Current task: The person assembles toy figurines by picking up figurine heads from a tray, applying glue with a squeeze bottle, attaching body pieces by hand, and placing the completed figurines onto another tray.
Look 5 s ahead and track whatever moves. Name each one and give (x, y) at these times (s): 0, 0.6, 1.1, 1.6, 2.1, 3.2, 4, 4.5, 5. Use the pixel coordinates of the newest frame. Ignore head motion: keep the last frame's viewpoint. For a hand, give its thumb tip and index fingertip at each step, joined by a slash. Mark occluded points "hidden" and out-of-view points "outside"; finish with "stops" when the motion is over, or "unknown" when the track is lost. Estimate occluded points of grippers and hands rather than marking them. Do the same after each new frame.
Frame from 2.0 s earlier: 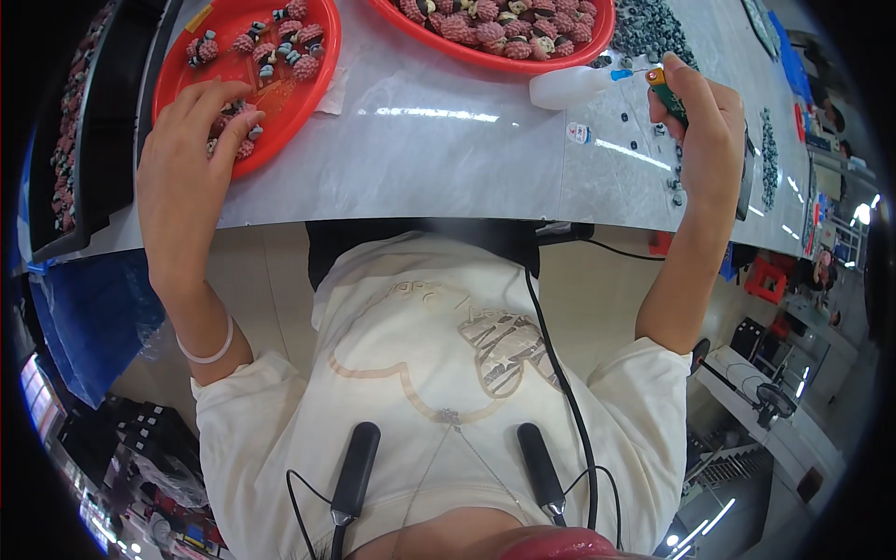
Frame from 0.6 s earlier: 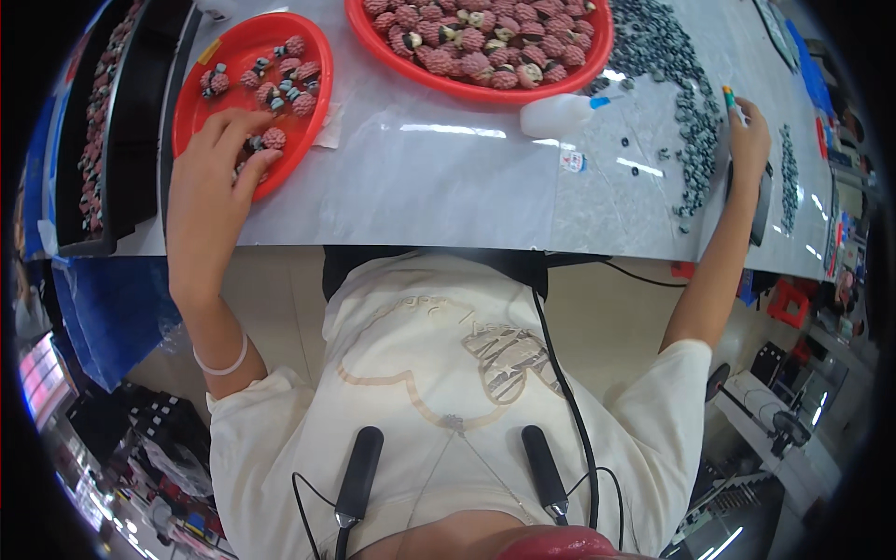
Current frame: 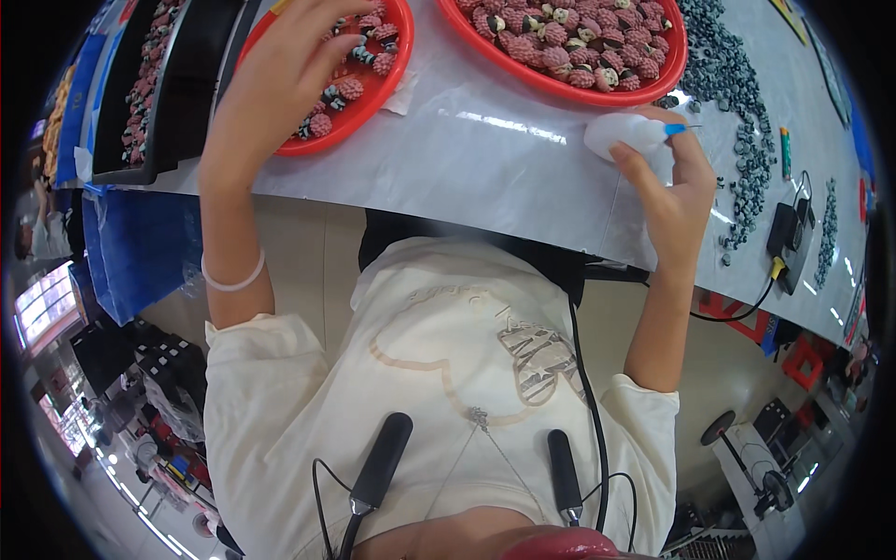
white glue bottle with blue nozzle: (626, 136) (650, 328) (633, 260) (637, 270) (695, 267) (715, 259) (651, 148) stops
pink-capped figurine head: hidden hidden hidden (501, 195) (571, 188) (556, 178) (553, 179) (559, 180) (579, 188)
blue-grey figurine body: hidden hidden hidden hidden hidden hidden hidden (753, 166) (677, 222)
left hand: (351, 24)/outside outside outside (487, 201)/(507, 164) (565, 200)/(577, 157) (560, 187)/(561, 151) (554, 182)/(551, 159) (554, 186)/(562, 158) (579, 193)/(582, 160)
right hand: (617, 148)/(639, 122) (650, 344)/(656, 304) (627, 259)/(633, 255) (628, 275)/(639, 263) (676, 287)/(714, 241) (728, 322)/(739, 226) (669, 173)/(681, 135) (759, 169)/(754, 147) (685, 238)/(681, 201)

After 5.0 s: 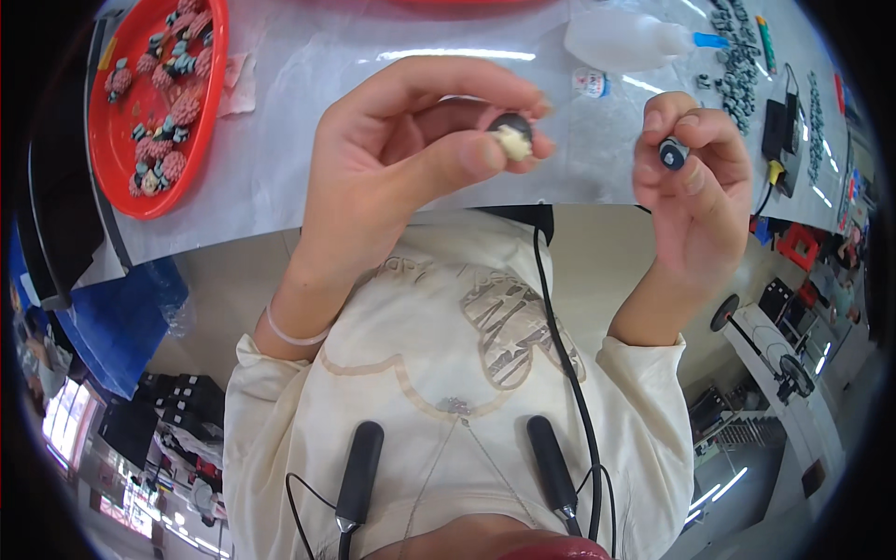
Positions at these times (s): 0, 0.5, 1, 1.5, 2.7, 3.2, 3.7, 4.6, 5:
white glue bottle with blue nozzle: (626, 41) (626, 41) (626, 41) (626, 41) (618, 38) (680, 110) (736, 133) (732, 210) (747, 133)
blue-grey figurine body: (673, 154) (557, 133) (535, 122) hidden hidden hidden hidden hidden hidden
pink-capped figurine head: hidden hidden hidden hidden hidden outside (457, 100) (483, 119) (484, 108)
left hand: (510, 150)/(508, 86) (508, 148)/(507, 84) (516, 127)/(511, 75) (194, 63)/(194, 12) outside outside (432, 99)/(478, 68) (494, 144)/(489, 71) (489, 125)/(488, 64)
right hand: (687, 177)/(675, 124) (560, 160)/(593, 113) (534, 144)/(561, 108) (604, 153)/(595, 113) (638, 54)/(652, 15) (706, 126)/(671, 60) (764, 172)/(745, 80) (736, 301)/(769, 153) (759, 157)/(758, 90)

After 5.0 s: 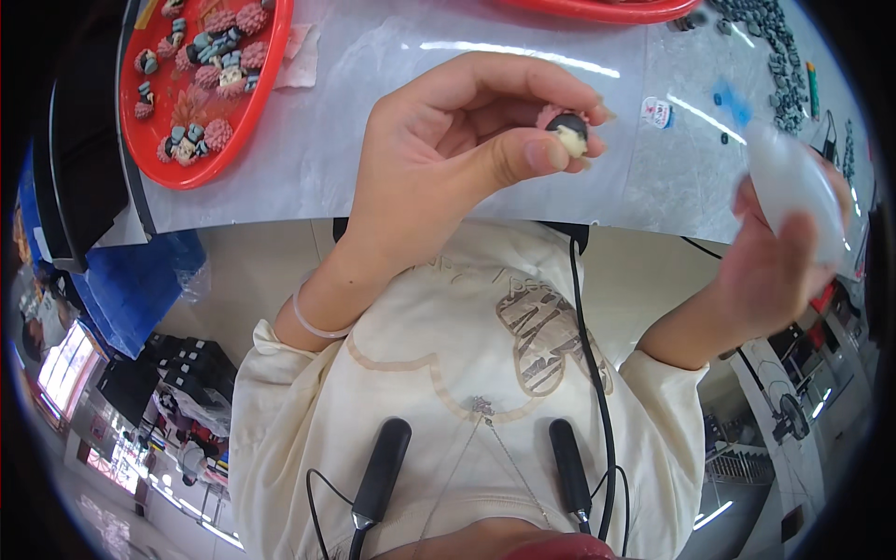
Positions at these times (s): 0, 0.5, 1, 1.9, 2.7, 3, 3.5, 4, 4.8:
white glue bottle with blue nozzle: (792, 193) (673, 79) stops
pink-capped figurine head: (566, 132) (554, 135) (560, 139) (625, 194) (574, 153) hidden hidden hidden hidden
blue-grey figurine body: hidden hidden hidden (666, 203) (593, 174) hidden hidden hidden hidden
left hand: (575, 154)/(569, 85) (549, 151)/(556, 93) (564, 155)/(560, 103) (630, 220)/(617, 127) (597, 217)/(601, 105) (248, 19)/outside (302, 49)/outside (209, 35)/outside outside
right hand: (798, 216)/(806, 149) (729, 79)/(741, 42) (747, 81)/(749, 53) (667, 214)/(708, 188) (601, 238)/(643, 178) (644, 222)/(662, 165) (635, 187)/(638, 166) (632, 181)/(635, 164) (649, 179)/(652, 159)

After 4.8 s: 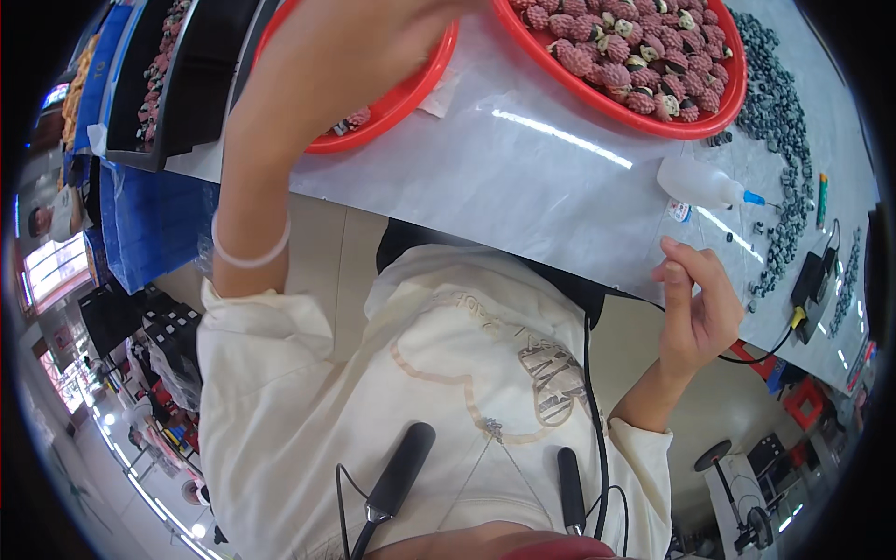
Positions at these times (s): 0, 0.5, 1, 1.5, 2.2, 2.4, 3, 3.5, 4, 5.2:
white glue bottle with blue nozzle: (699, 183) (699, 183) (698, 183) (739, 260) (748, 300) (748, 301) (717, 189) (704, 183) stops
pink-capped figurine head: hidden hidden hidden (613, 188) (617, 208) (617, 208) (609, 207) (612, 209) (622, 226) (649, 252)
blue-grey figurine body: hidden hidden hidden hidden hidden hidden hidden hidden (747, 274) (668, 261)
left hand: outside (597, 36)/(602, 22) (611, 30)/(627, 14) (609, 201)/(624, 159) (621, 233)/(626, 174) (624, 230)/(628, 175) (615, 223)/(607, 175) (617, 226)/(614, 181) (628, 240)/(629, 188) (650, 276)/(654, 213)
right hand: (667, 258)/(672, 243) (712, 274)/(720, 255) (709, 202)/(729, 179) (751, 285)/(751, 222) (754, 359)/(789, 269) (730, 330)/(774, 267) (707, 203)/(739, 178) (766, 157)/(769, 140) (755, 290)/(759, 255) (654, 278)/(683, 265)

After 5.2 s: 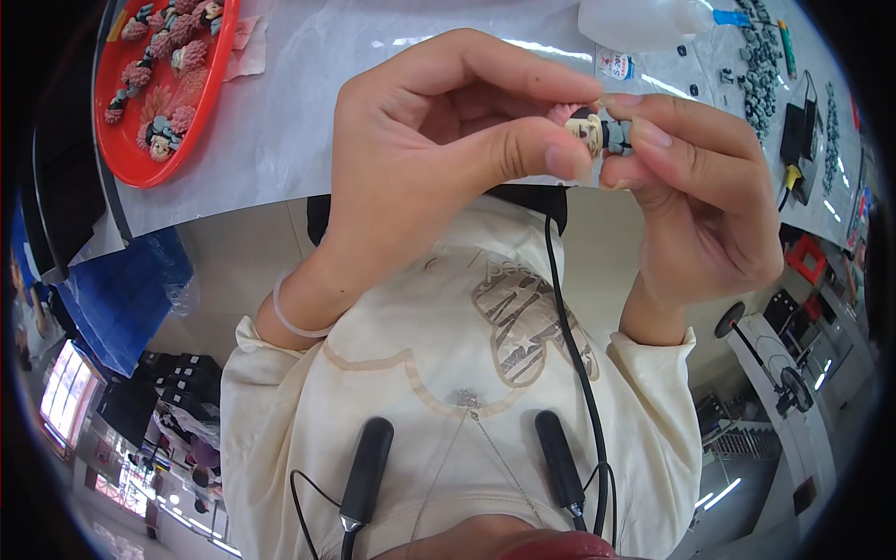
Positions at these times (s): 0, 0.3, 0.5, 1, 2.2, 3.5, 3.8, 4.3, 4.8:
white glue bottle with blue nozzle: (641, 20) (641, 20) (641, 20) (641, 20) (641, 20) (657, 40) (647, 38) (646, 38) (638, 34)
pink-capped figurine head: (581, 130) outside hidden hidden hidden hidden hidden hidden hidden
blue-grey figurine body: (616, 136) (394, 0) hidden hidden hidden hidden hidden hidden hidden
left hand: (591, 165)/(573, 73) (419, 30)/outside (190, 7)/outside (180, 98)/(168, 49) outside (525, 107)/(547, 76) (524, 110)/(547, 87) (527, 115)/(549, 90) (521, 108)/(536, 80)
right hand: (602, 166)/(641, 137) (642, 196)/(653, 108) (647, 148)/(652, 102) (652, 126)/(649, 102) (689, 75)/(713, 40) (658, 77)/(682, 42) (641, 83)/(666, 39) (640, 78)/(652, 36) (626, 67)/(638, 27)

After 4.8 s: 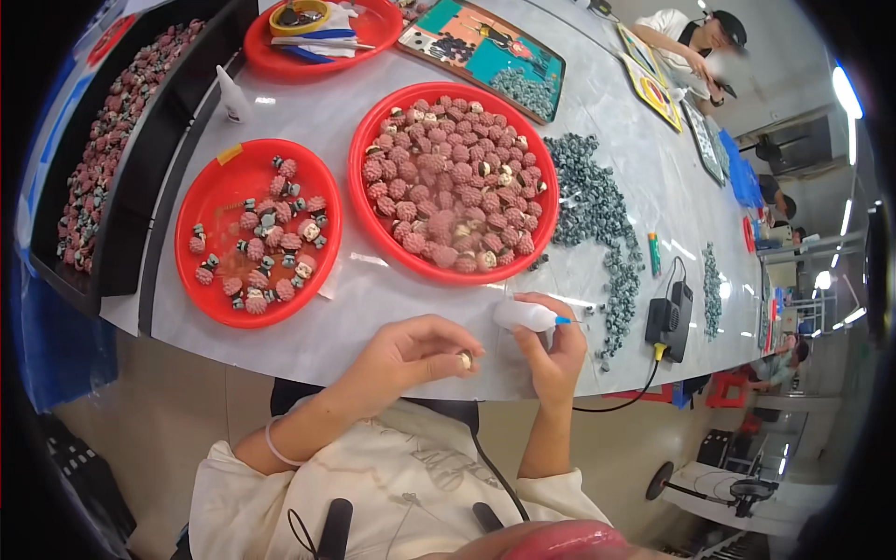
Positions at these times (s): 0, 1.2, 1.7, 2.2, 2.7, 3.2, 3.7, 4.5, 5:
white glue bottle with blue nozzle: (524, 316) (524, 321) (535, 316) (552, 354) (587, 354) (584, 393) (598, 351) (526, 304) (526, 304)
pink-capped figurine head: (465, 360) (461, 344) (462, 341) (461, 350) (465, 354) (467, 356) (467, 351) (464, 357) (465, 361)
left hand: (462, 361)/(469, 345) (462, 347)/(468, 327) (459, 345)/(469, 321) (459, 352)/(465, 332) (463, 359)/(469, 327) (470, 363)/(472, 333) (468, 354)/(470, 329) (459, 364)/(464, 341) (469, 364)/(463, 343)
right hand: (520, 326)/(530, 300) (513, 324)/(523, 303) (527, 316)/(535, 296) (565, 357)/(552, 316) (617, 364)/(610, 315) (610, 414)/(625, 354) (619, 369)/(627, 324) (612, 219)/(614, 200) (630, 258)/(642, 254)

